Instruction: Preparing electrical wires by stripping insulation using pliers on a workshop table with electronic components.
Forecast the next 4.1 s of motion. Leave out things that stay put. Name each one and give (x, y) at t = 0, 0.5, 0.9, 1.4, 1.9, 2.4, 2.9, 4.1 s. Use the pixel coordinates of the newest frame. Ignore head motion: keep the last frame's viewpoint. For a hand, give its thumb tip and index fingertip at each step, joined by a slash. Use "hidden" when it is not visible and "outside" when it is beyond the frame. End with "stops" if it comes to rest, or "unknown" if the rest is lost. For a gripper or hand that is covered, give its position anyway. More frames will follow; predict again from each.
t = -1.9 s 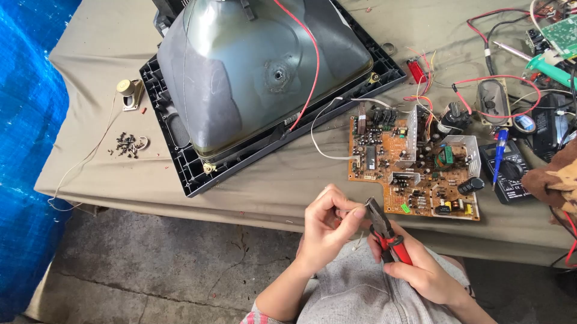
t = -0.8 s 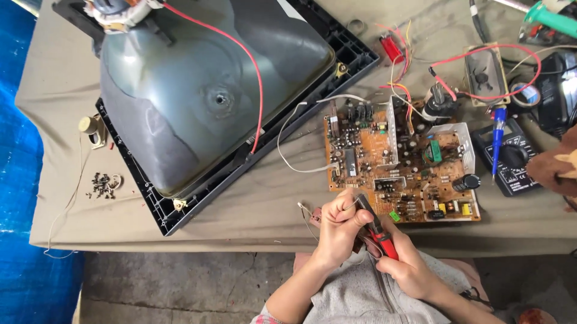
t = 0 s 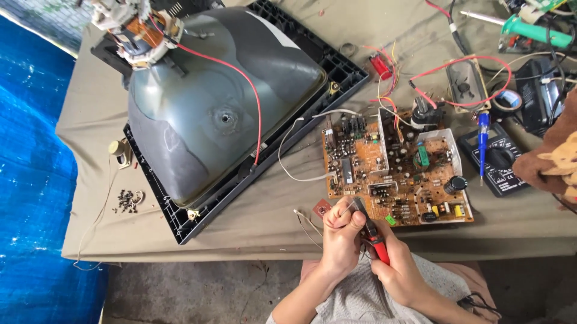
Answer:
red and black pliers: (372, 234) (377, 240) (373, 233) (382, 237) (373, 236) (371, 226) (373, 218) (390, 228)
small pink button board with white wires: (323, 210) (315, 201) (317, 205) (323, 209) (321, 203) (316, 205) (326, 202) (293, 192)
left hand: (363, 213)/(338, 230) (361, 224)/(315, 228) (360, 208)/(329, 230) (347, 205)/(348, 199) (337, 197)/(341, 198) (327, 199)/(329, 204) (345, 194)/(348, 196) (336, 206)/(338, 196)
right hand: (374, 263)/(363, 229) (380, 256)/(364, 235) (369, 262)/(364, 240) (376, 265)/(363, 241) (384, 280)/(344, 238) (393, 274)/(375, 249) (385, 266)/(366, 253) (395, 263)/(383, 257)

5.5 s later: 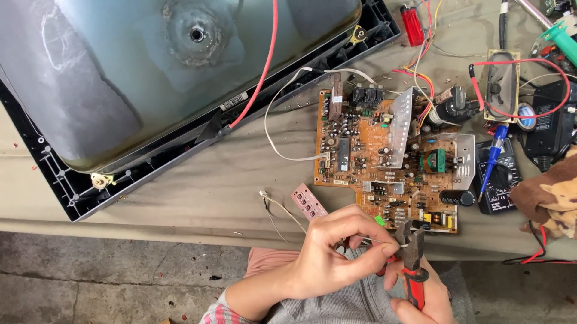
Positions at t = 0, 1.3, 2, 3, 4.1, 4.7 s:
left hand: (391, 245)/(388, 245) (394, 250)/(391, 247) (393, 241)/(392, 244) (387, 241)/(373, 252) (388, 241)/(371, 249) (383, 237)/(376, 242)
right hand: (392, 303)/(386, 277) (393, 304)/(410, 298) (393, 307)/(404, 298) (390, 305)/(399, 296) (390, 305)/(402, 296) (392, 305)/(403, 293)

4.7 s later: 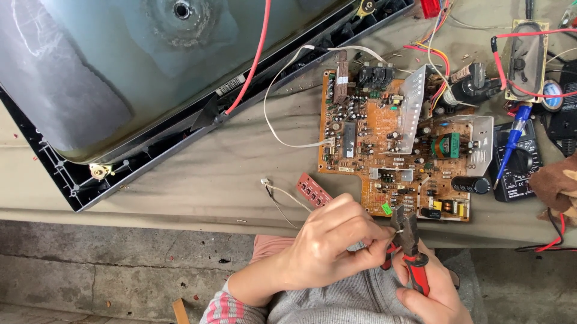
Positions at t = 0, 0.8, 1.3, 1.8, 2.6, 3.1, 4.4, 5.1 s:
left hand: (390, 234)/(382, 239) (388, 246)/(386, 228) (389, 246)/(388, 228) (384, 230)/(386, 227) (387, 248)/(388, 237) (383, 247)/(386, 238) (387, 246)/(388, 241) (384, 244)/(393, 227)
right hand: (399, 296)/(410, 284) (397, 285)/(413, 281) (396, 286)/(412, 281) (399, 291)/(409, 282) (398, 287)/(407, 280) (398, 290)/(409, 281) (397, 283)/(409, 278) (398, 289)/(413, 282)

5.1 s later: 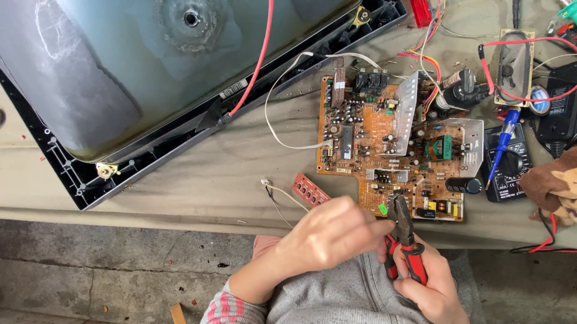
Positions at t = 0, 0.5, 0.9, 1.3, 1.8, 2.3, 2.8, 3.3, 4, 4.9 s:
red and black pliers: (408, 242) (405, 241) (407, 241) (407, 241) (408, 241) (408, 239) (409, 239) (406, 237) (400, 240) (396, 244)
left hand: (381, 236)/(389, 220) (386, 222)/(383, 221) (389, 222)/(385, 225) (386, 221)/(386, 221) (388, 222)/(387, 224) (388, 222)/(385, 226) (391, 220)/(387, 223) (381, 216)/(382, 220) (376, 212)/(365, 214) (374, 216)/(367, 218)
right hand: (396, 285)/(410, 278) (396, 288)/(409, 277) (393, 284)/(408, 277) (397, 286)/(410, 275) (394, 281)/(406, 274) (394, 280)/(408, 273) (394, 278)/(409, 273) (396, 284)/(407, 273) (384, 272)/(401, 277) (387, 268)/(394, 283)

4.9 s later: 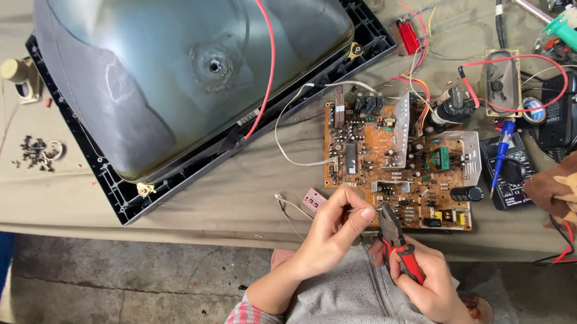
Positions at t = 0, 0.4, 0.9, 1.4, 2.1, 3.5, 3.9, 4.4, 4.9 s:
red and black pliers: (398, 244) (394, 249) (392, 246) (389, 242) (388, 238) (400, 257) (408, 263) (403, 264) (408, 270)
small pink button board with white wires: (316, 202) (319, 207) (332, 206) (333, 203) (336, 204) (359, 226) (358, 224) (354, 230) (362, 243)
left hand: (369, 212)/(365, 215) (394, 245)/(339, 231) (393, 237)/(344, 237) (392, 225)/(345, 236) (394, 222)/(350, 235) (389, 226)/(403, 216) (389, 225)/(396, 220) (385, 224)/(391, 227) (399, 266)/(393, 259)
right hand: (392, 268)/(399, 281) (390, 284)/(397, 285) (387, 283)/(402, 281) (383, 273)/(391, 277) (379, 275)/(387, 275) (392, 298)/(397, 300) outside/(433, 308) outside/(430, 313) outside/(409, 314)

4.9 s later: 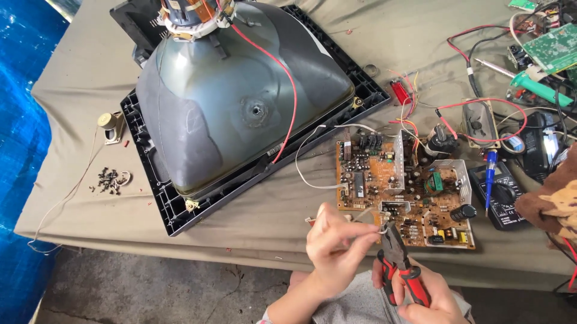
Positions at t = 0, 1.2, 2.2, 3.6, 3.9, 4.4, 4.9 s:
red and black pliers: (400, 263) (399, 260) (401, 265) (387, 257) (389, 268) (382, 264) (381, 262)
small pink button board with white wires: (352, 219) (333, 228) (335, 211) (337, 212) (331, 204) (349, 236) (352, 242)
left hand: (379, 234)/(374, 229) (366, 237)/(353, 244) (368, 248)/(359, 249) (364, 244)/(335, 258) (366, 239)/(330, 236) (337, 212)/(338, 228) (351, 219)/(339, 233)
right hand: (401, 313)/(403, 300) (398, 266)/(396, 257) (408, 259)/(415, 260) (372, 262)/(389, 256) (389, 277)/(387, 271) (375, 269)/(380, 293) (374, 268)/(375, 287)

